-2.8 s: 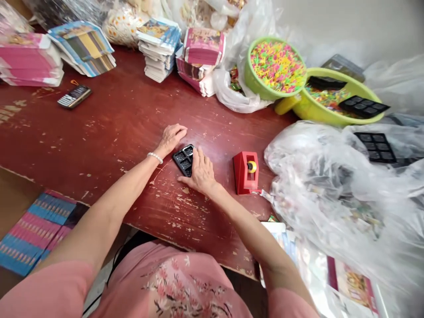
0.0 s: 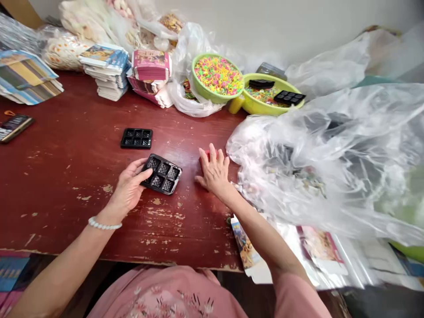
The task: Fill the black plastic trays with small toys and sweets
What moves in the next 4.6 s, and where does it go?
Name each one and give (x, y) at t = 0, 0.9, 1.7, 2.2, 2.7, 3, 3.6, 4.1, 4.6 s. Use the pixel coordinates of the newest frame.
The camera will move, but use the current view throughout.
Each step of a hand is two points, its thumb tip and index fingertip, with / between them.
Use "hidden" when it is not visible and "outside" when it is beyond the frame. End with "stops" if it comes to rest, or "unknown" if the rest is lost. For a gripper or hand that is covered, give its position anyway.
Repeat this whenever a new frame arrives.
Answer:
red tape dispenser: (207, 161) (238, 165) stops
black plastic tray: hidden hidden hidden hidden hidden hidden (191, 159) (192, 145) (192, 145)
stack of black plastic trays: (161, 174) (152, 187) (135, 213) (140, 204) (197, 168) (189, 169) (218, 162) (211, 168) (187, 182)
left hand: (156, 169)/(150, 159) (151, 190)/(146, 176) (124, 244)/(120, 241) (139, 218)/(128, 225) (169, 142)/(163, 148) (170, 160)/(169, 167) (180, 161)/(172, 165) (195, 153)/(190, 160) (188, 187)/(183, 189)
right hand: (199, 178)/(199, 151) (154, 202)/(160, 163) (126, 234)/(154, 183) (129, 229)/(150, 170) (183, 171)/(204, 146) (177, 180)/(199, 151) (205, 163)/(228, 143) (196, 174)/(222, 150) (183, 195)/(194, 159)

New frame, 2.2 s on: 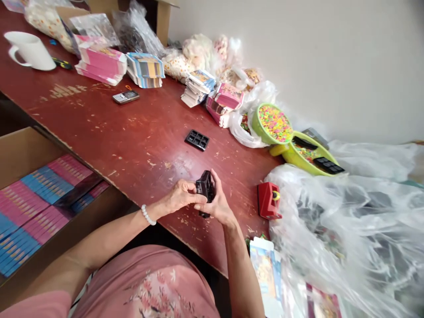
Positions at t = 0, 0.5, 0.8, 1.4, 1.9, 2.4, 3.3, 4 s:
black plastic tray: hidden hidden hidden (232, 175) (232, 142) stops
black plastic tray: hidden hidden hidden hidden hidden hidden (259, 172) (248, 167)
stack of black plastic trays: (205, 190) (242, 185) (234, 183) (263, 189) (253, 191) (236, 192) (269, 201) (251, 171)
left hand: (205, 199)/(192, 201) (225, 155)/(217, 157) (228, 169)/(222, 173) (236, 174)/(225, 174) (243, 173)/(237, 176) (241, 196)/(232, 196) (252, 188)/(248, 185) (220, 159)/(226, 153)
right hand: (198, 203)/(213, 169) (232, 182)/(251, 171) (223, 186)/(245, 173) (255, 185)/(274, 178) (240, 189)/(266, 181) (233, 199)/(242, 177) (256, 196)/(285, 191) (248, 180)/(253, 160)

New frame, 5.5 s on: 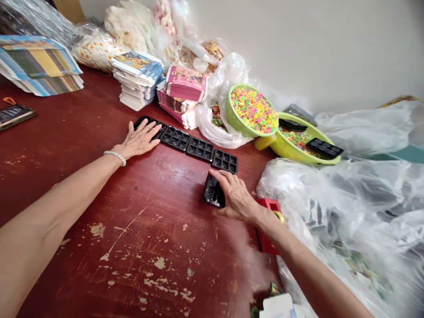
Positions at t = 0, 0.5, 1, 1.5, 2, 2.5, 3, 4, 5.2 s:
black plastic tray: hidden hidden hidden (104, 127) (117, 113) (113, 116) stops
black plastic tray: hidden hidden hidden hidden hidden hidden (112, 205) (90, 136) (90, 136)
stack of black plastic trays: (214, 190) (186, 194) (177, 223) (219, 212) (201, 205) (175, 197) (137, 198) (123, 213) (172, 202)
left hand: (158, 138)/(160, 126) (191, 217)/(191, 215) (189, 256)/(169, 260) (105, 130)/(99, 134) (118, 117)/(117, 118) (143, 198)/(144, 196) (103, 206)/(109, 201) (111, 242)/(113, 243) (135, 184)/(130, 181)
right hand: (214, 211)/(209, 170) (177, 213)/(203, 169) (157, 264)/(187, 190) (207, 225)/(220, 183) (194, 224)/(201, 182) (160, 217)/(182, 174) (119, 217)/(147, 163) (112, 236)/(140, 181) (152, 223)/(178, 175)

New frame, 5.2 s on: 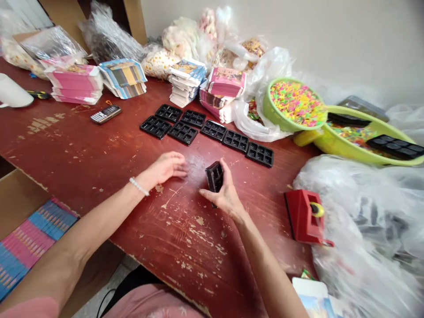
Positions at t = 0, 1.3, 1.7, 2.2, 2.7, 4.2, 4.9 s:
black plastic tray: hidden hidden (214, 194) (233, 160) (231, 163) stops
stack of black plastic trays: (215, 178) (218, 186) (238, 192) (267, 194) (236, 202) (241, 208) (248, 202)
left hand: (188, 161)/(184, 159) (216, 200)/(212, 196) (216, 195)/(206, 195) (236, 169)/(230, 169) (242, 216)/(231, 214) (249, 223)/(242, 215) (226, 208)/(229, 186)
right hand: (200, 189)/(219, 159) (206, 200)/(223, 168) (232, 200)/(227, 176) (247, 198)/(270, 172) (218, 223)/(233, 179) (223, 234)/(244, 184) (239, 208)/(260, 178)

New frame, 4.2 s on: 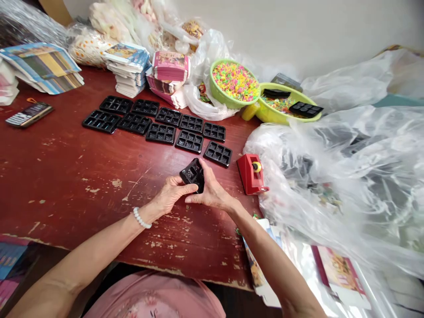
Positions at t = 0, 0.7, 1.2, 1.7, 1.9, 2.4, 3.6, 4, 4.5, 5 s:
stack of black plastic trays: (193, 176) (207, 173) (210, 176) (210, 176) (210, 176) (210, 176) (210, 176) (210, 176) (210, 176) (208, 171)
stack of black plastic trays: hidden hidden hidden (304, 164) (304, 164) (296, 165) hidden (392, 192) (169, 205) (155, 213)
left hand: (199, 186)/(196, 183) (188, 182)/(188, 163) (193, 187)/(191, 167) (192, 188)/(191, 172) (189, 189)/(190, 175) (193, 188)/(191, 172) (191, 188)/(190, 173) (200, 188)/(198, 171) (175, 214)/(181, 200) (155, 219)/(159, 204)
right hand: (183, 202)/(197, 157) (201, 180)/(216, 152) (272, 127)/(284, 112) (331, 183)/(328, 176) (331, 180)/(323, 164) (300, 174)/(294, 162) unknown

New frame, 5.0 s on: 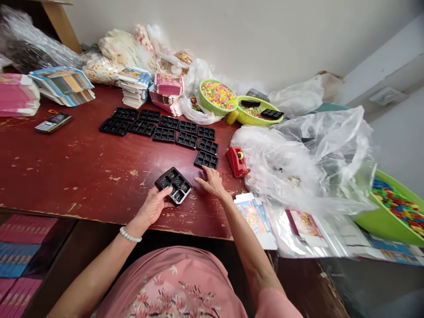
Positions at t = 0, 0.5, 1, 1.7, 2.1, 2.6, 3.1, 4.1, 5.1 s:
stack of black plastic trays: (173, 185) (178, 183) (172, 183) (215, 174) (193, 180) (190, 176) (202, 174) (181, 167) (137, 172)
black plastic tray: hidden hidden hidden hidden hidden (173, 183) (157, 145) stops
black plastic tray: hidden hidden hidden hidden hidden hidden hidden (114, 144) (124, 139)
left hand: (175, 187)/(173, 182) (183, 189)/(175, 183) (181, 199)/(177, 198) (184, 157)/(178, 162) (191, 188)/(189, 184) (172, 182)/(170, 181) (160, 146)/(157, 153) (119, 143)/(120, 147) (138, 183)/(141, 184)
right hand: (196, 178)/(201, 166) (174, 203)/(186, 168) (168, 207)/(175, 166) (206, 179)/(216, 161) (186, 193)/(199, 166) (185, 185)/(186, 164) (192, 180)/(200, 162) (173, 175)/(178, 160) (134, 190)/(142, 154)

